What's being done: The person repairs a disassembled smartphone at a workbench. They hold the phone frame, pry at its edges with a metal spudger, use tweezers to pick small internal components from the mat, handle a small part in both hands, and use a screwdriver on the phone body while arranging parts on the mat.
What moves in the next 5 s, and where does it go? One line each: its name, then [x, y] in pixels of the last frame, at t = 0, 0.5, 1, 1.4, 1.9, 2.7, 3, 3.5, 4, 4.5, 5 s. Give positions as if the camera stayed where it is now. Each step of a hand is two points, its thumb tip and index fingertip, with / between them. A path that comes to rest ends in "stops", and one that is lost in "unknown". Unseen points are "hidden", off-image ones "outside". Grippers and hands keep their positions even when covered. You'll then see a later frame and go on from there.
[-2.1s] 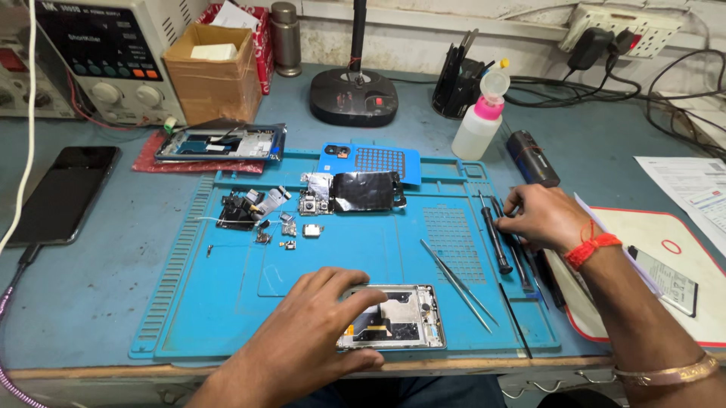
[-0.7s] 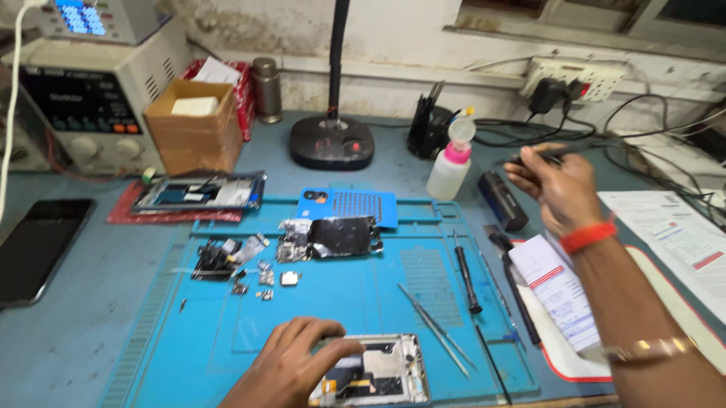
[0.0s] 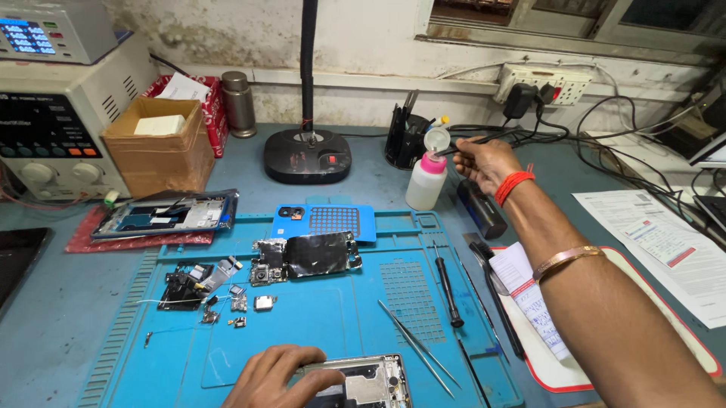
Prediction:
black metal-tipped spudger: [478, 141] [474, 143] [471, 149] [474, 183] [443, 311] [441, 314] [440, 314] [438, 313] [514, 136] [491, 133] [480, 143]
left hand: [336, 395]/[341, 376] [332, 387]/[338, 371] [335, 378]/[340, 359] outside/[341, 363] outside/[339, 365] outside/[336, 366] outside/[336, 366] outside/[337, 365] outside/[332, 366] [329, 395]/[327, 367] [329, 402]/[328, 360]
right hand: [455, 136]/[457, 140] [450, 136]/[453, 142] [454, 138]/[455, 146] [460, 179]/[457, 187] [429, 322]/[430, 325] [422, 335]/[424, 337] [418, 338]/[424, 339] [415, 340]/[420, 341] [492, 129]/[493, 133] [473, 127]/[474, 132] [460, 135]/[465, 141]

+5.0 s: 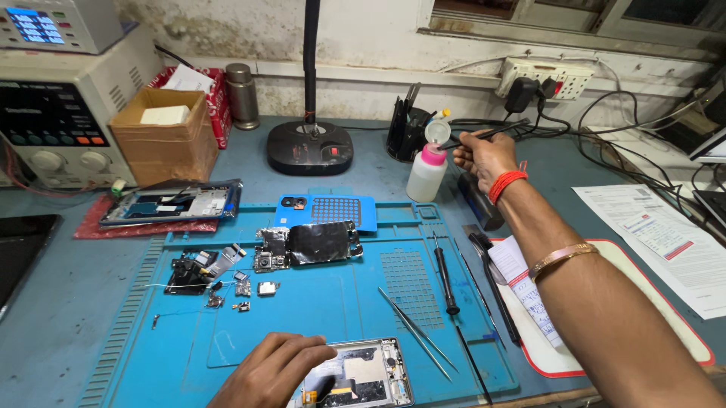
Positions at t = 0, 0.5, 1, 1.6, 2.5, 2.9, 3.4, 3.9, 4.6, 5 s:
black metal-tipped spudger: [480, 135] [480, 134] [487, 139] [439, 293] [437, 304] [437, 304] [437, 304] [432, 295] [436, 294] [434, 299]
left hand: [326, 387]/[326, 348] [328, 385]/[326, 347] [328, 387]/[335, 345] outside/[341, 354] stops
right hand: [460, 128]/[465, 134] [457, 129]/[457, 134] [469, 126]/[470, 133] [430, 299]/[434, 301] [422, 318]/[425, 321] [422, 318]/[426, 321] [422, 320]/[425, 321] [416, 311]/[419, 313] [418, 316]/[424, 316] [415, 321]/[422, 321]

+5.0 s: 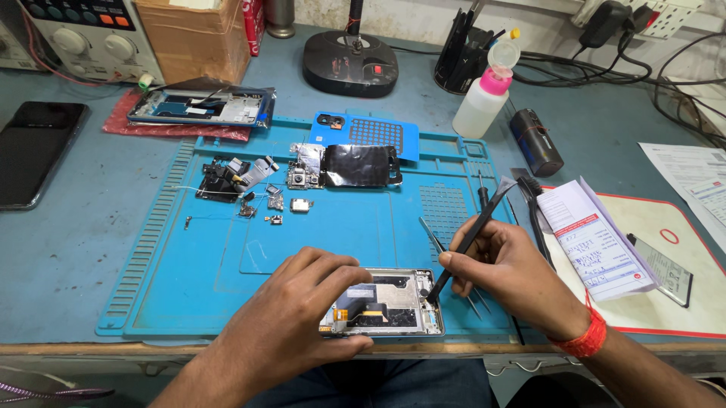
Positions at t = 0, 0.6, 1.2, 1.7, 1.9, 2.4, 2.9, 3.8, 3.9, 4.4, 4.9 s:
open silver phone frame: [377, 303] [376, 303] [375, 303] [362, 303] [363, 289] [357, 285] [356, 284] [354, 284] stops
black metal-tipped spudger: [468, 239] [466, 240] [481, 218] [457, 227] stops
silver tweezers: [440, 249] [440, 249] [440, 249] [464, 250] [509, 222] [483, 318] [494, 350] [498, 337] stops
left hand: [363, 349]/[365, 280] [362, 351]/[364, 281] [349, 346]/[383, 297] [394, 365]/[411, 347] [372, 357]/[389, 347] [378, 374]/[374, 338] [383, 342]/[384, 316] [394, 326]/[386, 319] [393, 325]/[385, 318] stops
right hand: [443, 259]/[449, 261] [444, 258]/[444, 253] [472, 231]/[481, 205] [446, 228]/[455, 232] [499, 210]/[498, 183] [487, 312]/[507, 298] [487, 334]/[501, 326] [506, 320]/[512, 316] [504, 320]/[510, 316] [501, 319]/[507, 315] [499, 316]/[505, 312]

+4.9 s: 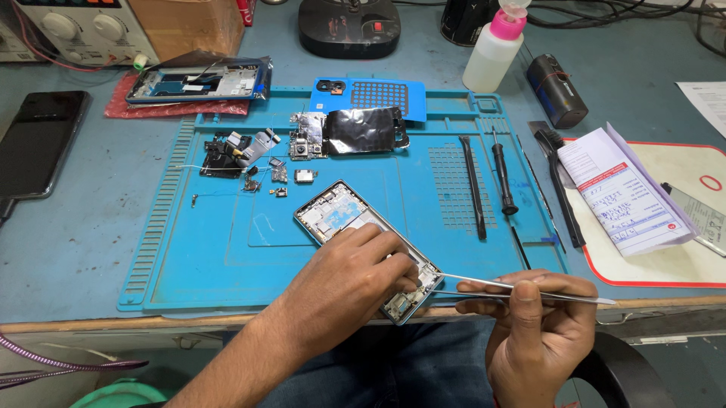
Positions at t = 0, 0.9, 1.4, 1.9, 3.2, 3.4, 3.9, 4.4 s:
silver tweezers: [525, 292] [527, 293] [528, 294] [528, 294] [529, 293] [525, 295] [499, 307] [490, 320]
left hand: [411, 290]/[403, 281] [414, 291]/[406, 279] [414, 291]/[406, 281] [413, 290]/[405, 280] [413, 289]/[406, 280] [414, 301]/[407, 286] [404, 337]/[396, 287] [397, 340]/[393, 287]
right hand: [526, 279]/[532, 275] [529, 282]/[533, 276] [531, 281]/[534, 275] [531, 281]/[534, 275] [531, 281]/[536, 275] [526, 287]/[532, 279] [488, 304]/[505, 294] [477, 322]/[496, 311]

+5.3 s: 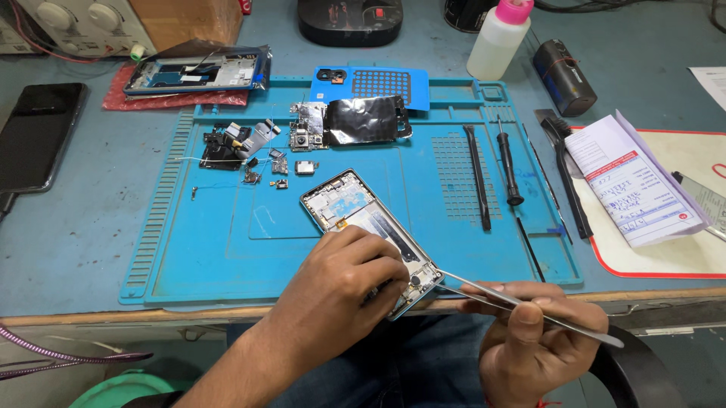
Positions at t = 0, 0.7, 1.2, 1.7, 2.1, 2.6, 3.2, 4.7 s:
silver tweezers: [528, 309] [532, 304] [539, 270] [455, 161] [446, 164] [428, 173] [402, 173] [402, 173]
tiny black phone component: hidden [381, 238] [345, 216] [338, 210] [342, 207] [335, 197] [357, 209] [373, 222]
left hand: [403, 290]/[400, 283] [370, 242]/[379, 240] [333, 215]/[341, 214] [328, 213]/[334, 212] [331, 209]/[338, 209] [323, 197]/[333, 203] [341, 207]/[351, 216] [358, 225]/[372, 229]
right hand: [530, 308]/[544, 299] [538, 296]/[541, 290] [567, 267]/[556, 244] [428, 177]/[439, 194] [424, 176]/[445, 197] [423, 200]/[456, 216] [403, 208]/[405, 183] [381, 234]/[379, 212]

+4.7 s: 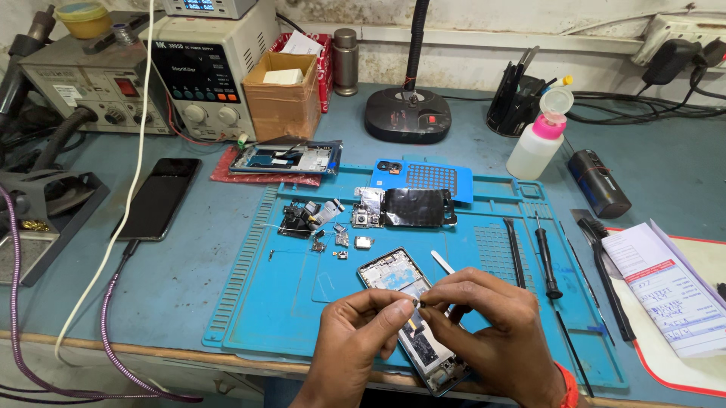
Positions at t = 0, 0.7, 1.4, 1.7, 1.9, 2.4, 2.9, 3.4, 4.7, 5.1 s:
tiny black phone component: [416, 304] [310, 233] [275, 218] [274, 219] [274, 219] [274, 218] [274, 215] [276, 206] [275, 217] [275, 217]
left hand: [403, 305]/[413, 309] [296, 237]/[296, 237] [269, 217]/[266, 222] [269, 216]/[264, 221] [268, 216]/[262, 220] [269, 215]/[262, 217] [270, 212]/[264, 214] [268, 202]/[271, 207] [271, 210]/[254, 219] [270, 211]/[254, 218]
right hand: [424, 317]/[424, 296] [453, 288]/[450, 266] [478, 295]/[474, 278] [474, 291]/[472, 276] stops

